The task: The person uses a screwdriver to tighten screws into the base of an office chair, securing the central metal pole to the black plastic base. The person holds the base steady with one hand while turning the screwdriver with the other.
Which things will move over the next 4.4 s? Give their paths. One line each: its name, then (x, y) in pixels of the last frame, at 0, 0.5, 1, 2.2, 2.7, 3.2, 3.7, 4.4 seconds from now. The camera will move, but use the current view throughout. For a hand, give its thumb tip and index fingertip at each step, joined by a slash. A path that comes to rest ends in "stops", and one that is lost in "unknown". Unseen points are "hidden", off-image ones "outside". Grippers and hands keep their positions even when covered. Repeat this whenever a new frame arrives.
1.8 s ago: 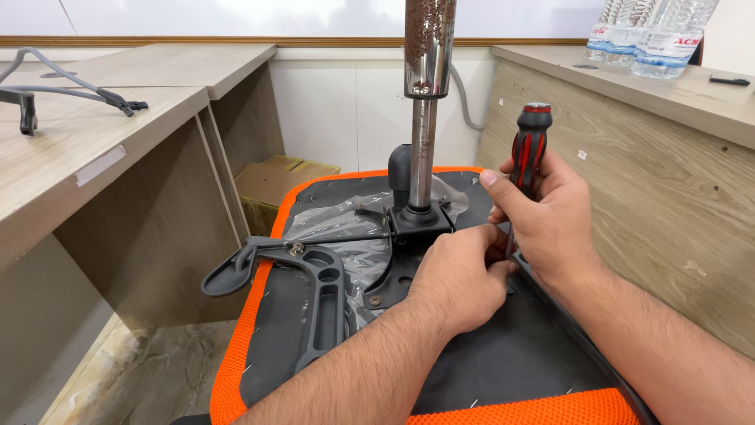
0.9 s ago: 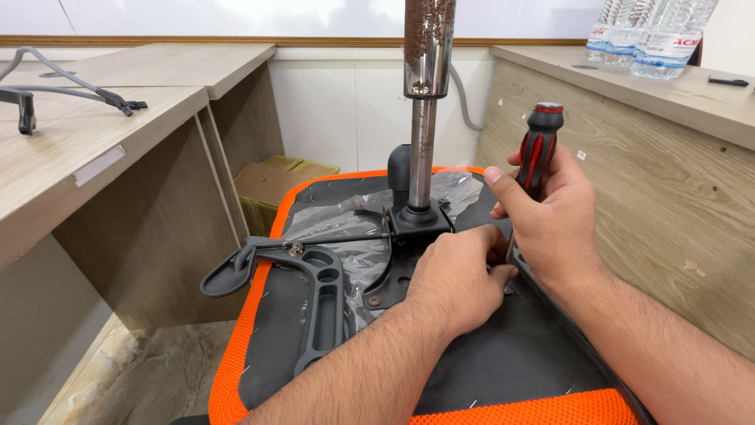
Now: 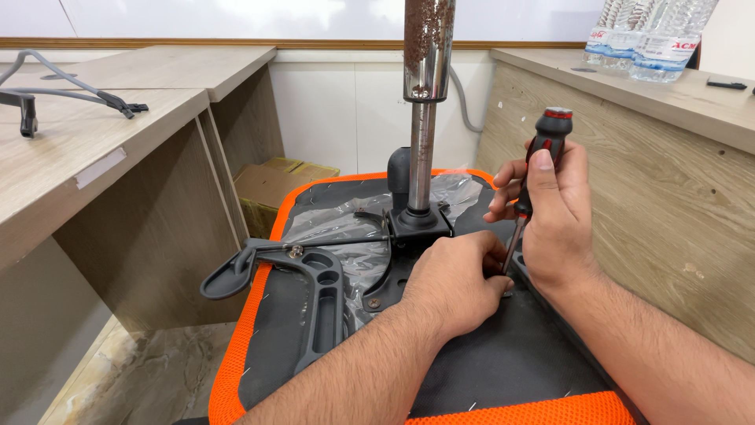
red and black screwdriver: (538, 176) (519, 175) (514, 175) (510, 177) (509, 175) (501, 176) (499, 175) (525, 170)
right hand: (543, 153)/(527, 147) (521, 154)/(523, 151) (507, 157)/(520, 155) (477, 188)/(493, 178) (475, 187)/(489, 177) (474, 189)/(488, 174) (478, 189)/(492, 173) (518, 157)/(512, 156)

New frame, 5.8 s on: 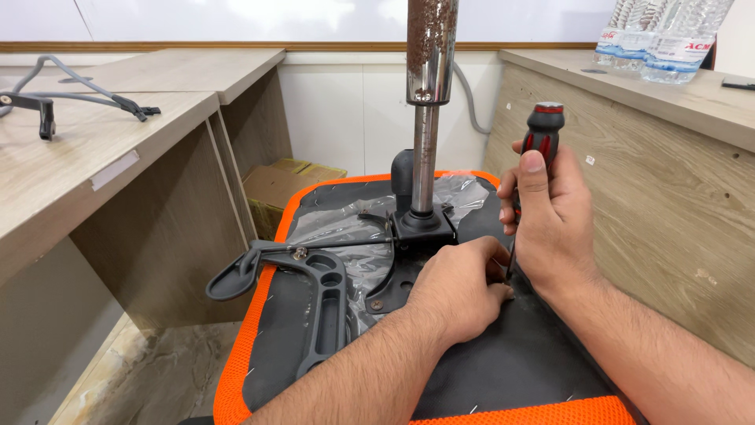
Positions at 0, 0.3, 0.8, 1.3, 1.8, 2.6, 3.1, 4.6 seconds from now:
red and black screwdriver: (533, 174) (524, 177) (514, 176) (518, 177) (512, 177) (522, 177) (525, 174) (531, 176)
right hand: (532, 154)/(514, 154) (520, 158)/(505, 160) (512, 162)/(492, 169) (512, 164)/(507, 170) (505, 164)/(506, 159) (511, 167)/(511, 164) (532, 153)/(513, 158) (571, 139)/(514, 172)

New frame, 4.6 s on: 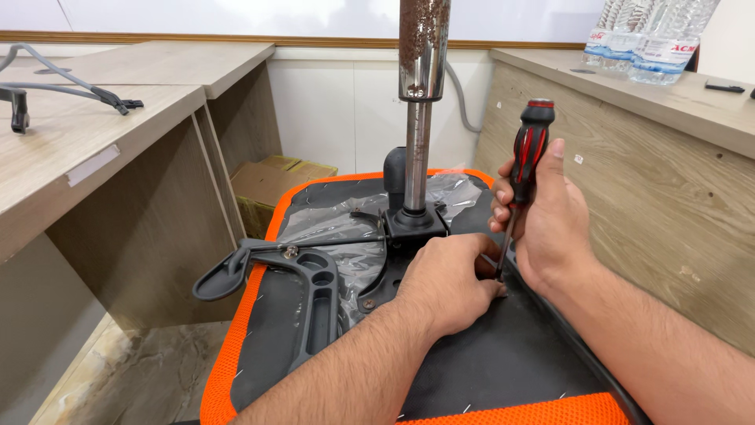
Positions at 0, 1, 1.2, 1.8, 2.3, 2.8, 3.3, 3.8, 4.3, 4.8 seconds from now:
red and black screwdriver: (524, 172) (520, 169) (518, 169) (508, 167) (517, 172) (516, 169) (518, 170) (524, 169) (521, 170) (515, 169)
right hand: (564, 136)/(507, 169) (489, 169)/(495, 167) (488, 170)/(494, 168) (483, 172)/(490, 174) (486, 173)/(492, 177) (485, 170)/(490, 174) (488, 168)/(494, 170) (520, 158)/(499, 164) (489, 171)/(498, 166) (486, 173)/(494, 170)

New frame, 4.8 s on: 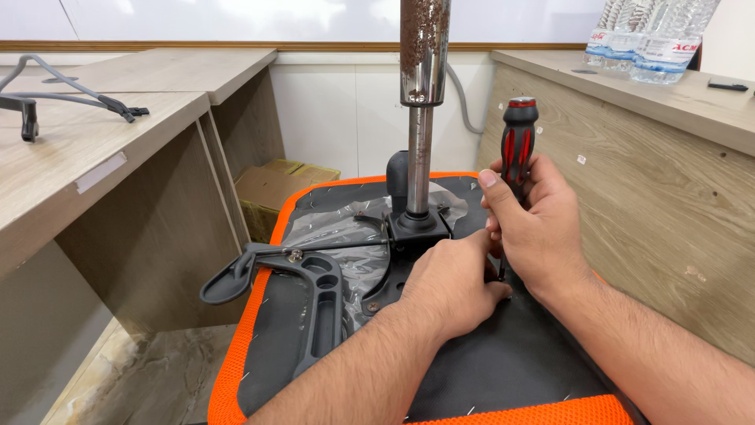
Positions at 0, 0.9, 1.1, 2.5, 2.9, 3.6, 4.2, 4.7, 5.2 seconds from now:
right hand: (486, 177)/(493, 173) (488, 180)/(496, 165) (486, 181)/(496, 165) (496, 177)/(504, 166) (491, 178)/(500, 165) (492, 171)/(502, 157) (486, 176)/(505, 158) (488, 180)/(506, 161) (486, 184)/(492, 178)

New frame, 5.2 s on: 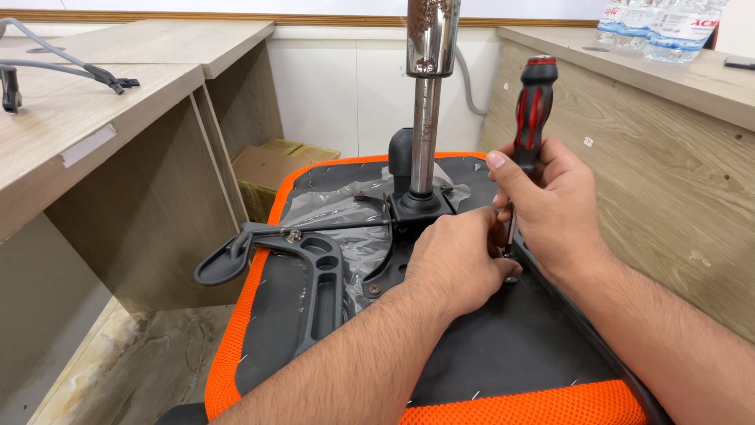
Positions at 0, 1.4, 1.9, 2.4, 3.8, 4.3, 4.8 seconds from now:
red and black screwdriver: (526, 142) (523, 138) (545, 137) (529, 138) (526, 134) (524, 136) (534, 134)
left hand: (511, 276)/(494, 248) (512, 274)/(496, 240) (516, 272)/(499, 240) (515, 272)/(497, 240) (515, 267)/(508, 251) stops
right hand: (495, 160)/(501, 154) (510, 143)/(511, 135) (529, 136)/(526, 130) (506, 143)/(510, 132) (538, 131)/(502, 131) (498, 148)/(513, 135) (507, 144)/(518, 135)

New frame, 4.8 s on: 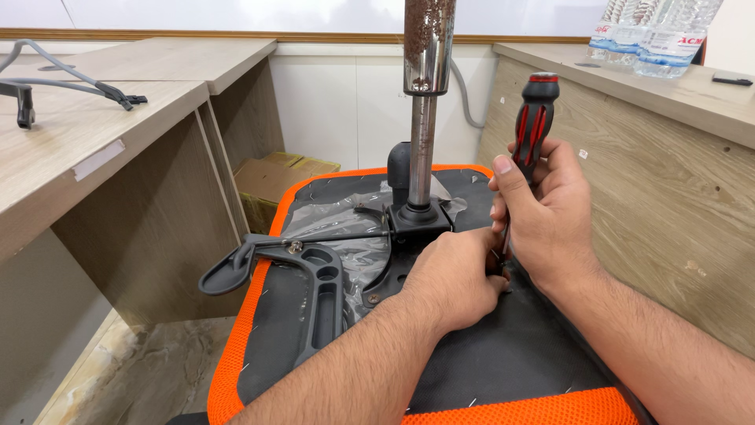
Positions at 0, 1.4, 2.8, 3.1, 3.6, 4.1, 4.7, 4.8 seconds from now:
red and black screwdriver: (526, 152) (544, 167) (514, 185) (514, 188) (534, 194) (536, 192) stops
left hand: (503, 288)/(503, 261) (445, 261)/(442, 250) (454, 250)/(459, 244) stops
right hand: (501, 162)/(511, 153) (526, 154)/(523, 163) (496, 170)/(499, 183) (498, 172)/(497, 184) (566, 134)/(543, 132) (572, 114)/(540, 137) (603, 103)/(547, 143) (619, 114)/(550, 145)

